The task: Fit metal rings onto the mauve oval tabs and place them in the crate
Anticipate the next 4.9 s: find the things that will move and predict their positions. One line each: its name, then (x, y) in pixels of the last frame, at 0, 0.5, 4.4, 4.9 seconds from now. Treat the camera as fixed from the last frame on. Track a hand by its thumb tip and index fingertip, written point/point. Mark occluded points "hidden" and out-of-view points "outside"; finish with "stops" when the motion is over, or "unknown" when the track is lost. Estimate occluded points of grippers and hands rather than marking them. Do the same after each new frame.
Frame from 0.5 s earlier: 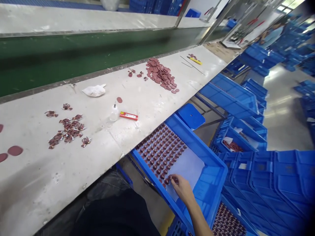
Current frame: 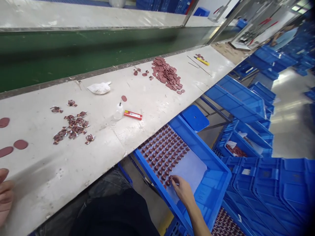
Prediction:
mauve oval tab: hidden (11, 184) outside outside
right hand: (168, 177)/(169, 177) (148, 141)/(137, 146) unknown

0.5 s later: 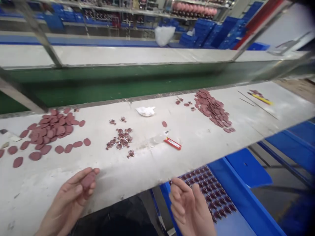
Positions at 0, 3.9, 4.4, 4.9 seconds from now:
clear glue bottle: (157, 139) hidden hidden (148, 149)
mauve oval tab: (89, 180) (81, 173) (80, 172) (76, 173)
left hand: (87, 180)/(88, 170) (100, 181)/(102, 170) (100, 180)/(102, 170) (98, 181)/(98, 170)

